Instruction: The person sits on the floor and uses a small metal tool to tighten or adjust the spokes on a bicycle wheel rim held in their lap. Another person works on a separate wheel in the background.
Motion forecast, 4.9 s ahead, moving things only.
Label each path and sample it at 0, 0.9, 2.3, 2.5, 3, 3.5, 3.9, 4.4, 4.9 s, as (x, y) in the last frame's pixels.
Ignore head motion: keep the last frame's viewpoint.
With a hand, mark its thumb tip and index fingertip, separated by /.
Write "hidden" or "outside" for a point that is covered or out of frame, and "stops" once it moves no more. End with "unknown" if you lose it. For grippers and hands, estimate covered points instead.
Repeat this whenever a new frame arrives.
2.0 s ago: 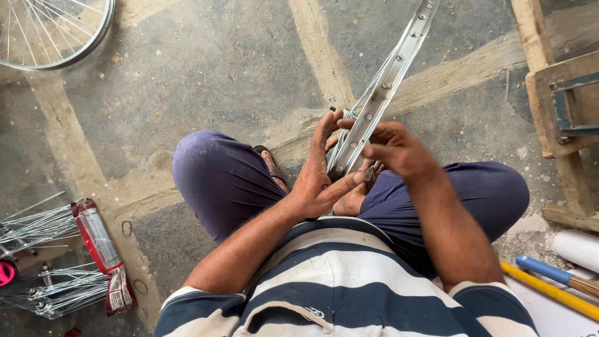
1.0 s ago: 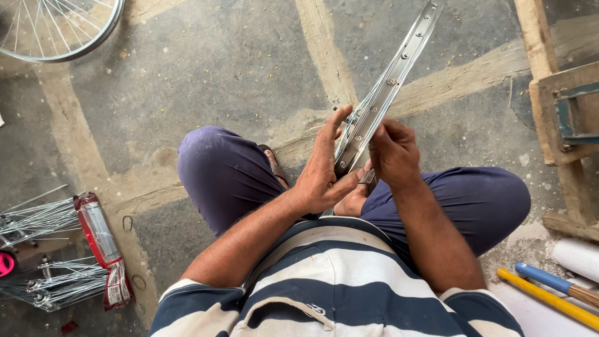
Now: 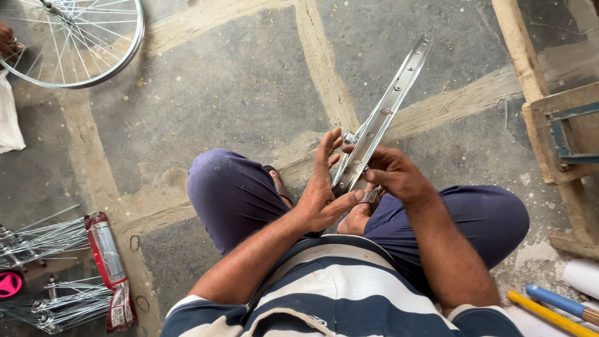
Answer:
left hand: (362, 195)/(329, 132) (367, 200)/(336, 134) (387, 162)/(366, 92) (361, 168)/(353, 105) (370, 192)/(341, 131) (367, 188)/(335, 128) (367, 191)/(333, 129) (366, 190)/(333, 129) (369, 192)/(339, 133)
right hand: (355, 179)/(341, 158) (359, 158)/(367, 140) (366, 171)/(366, 159) (381, 162)/(386, 150) (372, 165)/(373, 156) (362, 165)/(375, 147) (374, 170)/(376, 162) (354, 171)/(350, 142) (363, 160)/(371, 139)

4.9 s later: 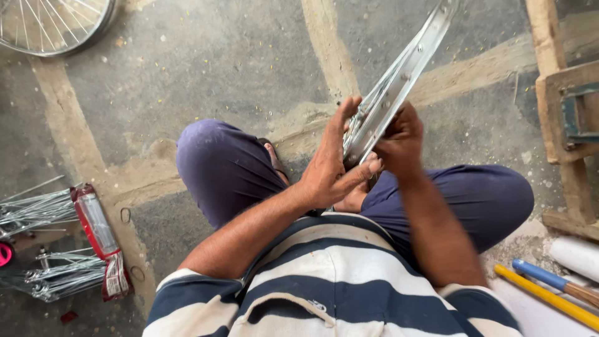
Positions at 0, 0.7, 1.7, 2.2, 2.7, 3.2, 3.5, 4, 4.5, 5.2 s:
left hand: (375, 167)/(346, 101) (388, 140)/(361, 57) (368, 173)/(349, 106) (366, 174)/(339, 106) (369, 175)/(345, 105) (371, 175)/(344, 105) (370, 176)/(341, 106) (369, 173)/(338, 105) (368, 174)/(340, 107) (372, 179)/(342, 111)
right hand: (368, 132)/(379, 109) (373, 138)/(373, 125) (383, 150)/(386, 138) (351, 162)/(342, 133) (369, 151)/(360, 130) (366, 135)/(375, 112) (374, 157)/(366, 137) (370, 152)/(349, 133) (381, 139)/(380, 127) (355, 127)/(366, 109)

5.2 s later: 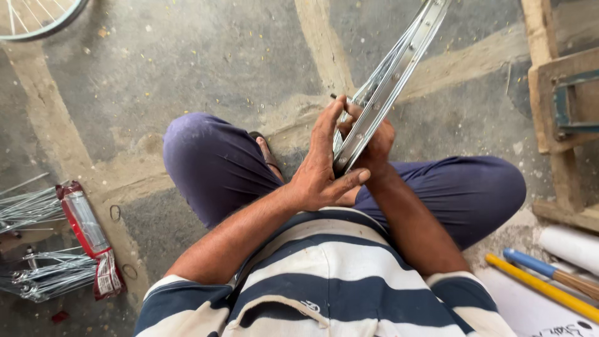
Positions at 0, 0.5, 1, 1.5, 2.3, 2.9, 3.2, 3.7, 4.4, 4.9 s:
silver spoked bicycle wheel: (381, 94) (370, 92) (367, 93) (369, 91) (377, 89) (373, 88) (376, 90) (380, 89) (368, 92) (379, 88)
small metal spoke wrench: hidden (367, 137) (366, 115) (369, 121) (374, 130) (374, 133) (374, 135) hidden hidden (366, 121)
left hand: (366, 176)/(335, 106) (359, 172)/(327, 102) (366, 125)/(356, 49) (363, 158)/(339, 90) (368, 162)/(333, 90) (368, 168)/(331, 90) (369, 170)/(332, 92) (368, 168)/(334, 94) (390, 126)/(366, 42) (363, 151)/(356, 84)
right hand: (348, 122)/(359, 103) (350, 144)/(370, 124) (370, 129)/(373, 118) (373, 105)/(363, 104) (355, 107)/(372, 98) (356, 141)/(339, 119) (349, 130)/(370, 114) (350, 125)/(356, 106) (367, 121)/(363, 116) (373, 131)/(377, 116)

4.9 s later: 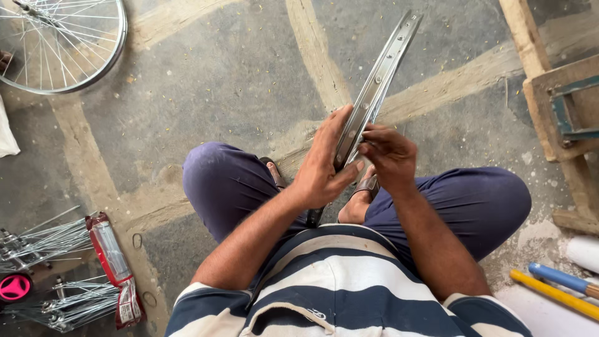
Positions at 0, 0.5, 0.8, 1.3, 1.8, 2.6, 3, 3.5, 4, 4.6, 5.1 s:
silver spoked bicycle wheel: (368, 110) (371, 120) (376, 114) (373, 122) (374, 122) (376, 109) (374, 108) (356, 117) (368, 113) stops
small metal spoke wrench: (361, 140) (371, 154) (362, 154) (366, 154) hidden hidden hidden hidden hidden (361, 154) (363, 154)
left hand: (358, 166)/(345, 108) (368, 183)/(347, 122) (366, 180)/(340, 119) (362, 185)/(327, 121) (371, 192)/(333, 122) (365, 182)/(332, 121) (366, 182)/(331, 119) (373, 138)/(349, 71) (360, 176)/(338, 119) (360, 181)/(323, 119) (362, 182)/(325, 120)
right hand: (368, 149)/(371, 136) (355, 160)/(358, 138) (352, 163)/(353, 151) (350, 154)/(354, 138) (359, 146)/(362, 129) (358, 159)/(361, 136) (359, 156)/(347, 135) (358, 155)/(361, 150) (370, 143)/(366, 133) (359, 157)/(362, 143) (350, 151)/(350, 129)

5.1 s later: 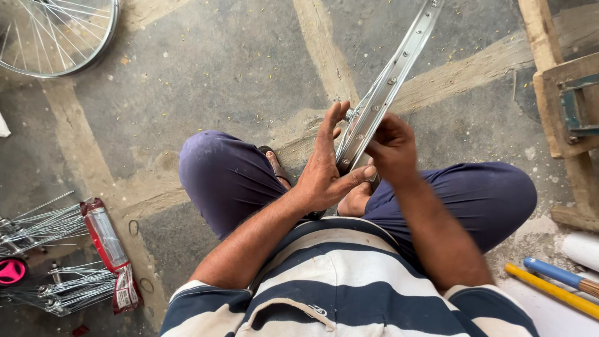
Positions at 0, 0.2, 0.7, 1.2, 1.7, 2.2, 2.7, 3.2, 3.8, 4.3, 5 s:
silver spoked bicycle wheel: (379, 101) (381, 101) (381, 103) (383, 101) (378, 100) (370, 100) (376, 102) (374, 110) (376, 115) (385, 112) (387, 101)
left hand: (370, 174)/(332, 106) (370, 176)/(334, 105) (371, 178)/(334, 110) (371, 176)/(337, 110) (368, 176)/(332, 109) (382, 126)/(370, 51) (362, 172)/(342, 112) (362, 172)/(329, 105) (364, 176)/(332, 109) (371, 182)/(340, 115) (371, 178)/(343, 112)
right hand: (357, 139)/(359, 116) (363, 144)/(368, 127) (360, 157)/(347, 131) (367, 149)/(368, 121) (361, 138)/(366, 114) (371, 140)/(371, 128) (378, 131)/(372, 125) (357, 152)/(358, 133) (355, 143)/(363, 123) (359, 149)/(355, 125) (365, 151)/(370, 127)

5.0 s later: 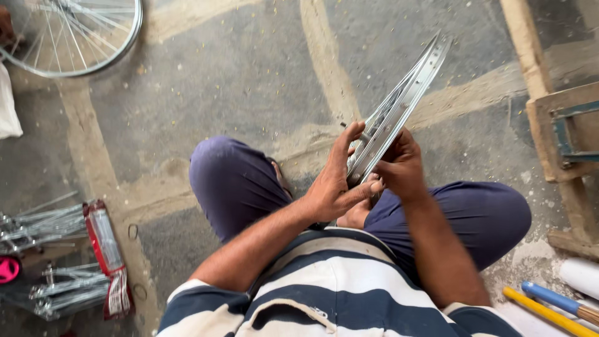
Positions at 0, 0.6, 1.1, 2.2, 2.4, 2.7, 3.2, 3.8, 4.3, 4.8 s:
silver spoked bicycle wheel: (392, 118) (381, 117) (378, 119) (384, 116) (382, 116) (382, 118) (386, 114) (371, 115) (390, 117) (389, 119)
left hand: (375, 189)/(351, 126) (372, 182)/(347, 117) (374, 156)/(373, 92) (368, 174)/(355, 113) (370, 175)/(351, 114) (374, 176)/(349, 114) (378, 175)/(351, 111) (396, 125)/(378, 54) (368, 181)/(366, 123) (375, 187)/(352, 123)
right hand: (369, 165)/(375, 142) (363, 159)/(372, 142) (367, 162)/(359, 158) (375, 149)/(367, 127) (368, 155)/(359, 130) (356, 145)/(377, 143) (362, 143)/(362, 122) (373, 136)/(374, 140) (381, 160)/(382, 148) (363, 153)/(376, 149)

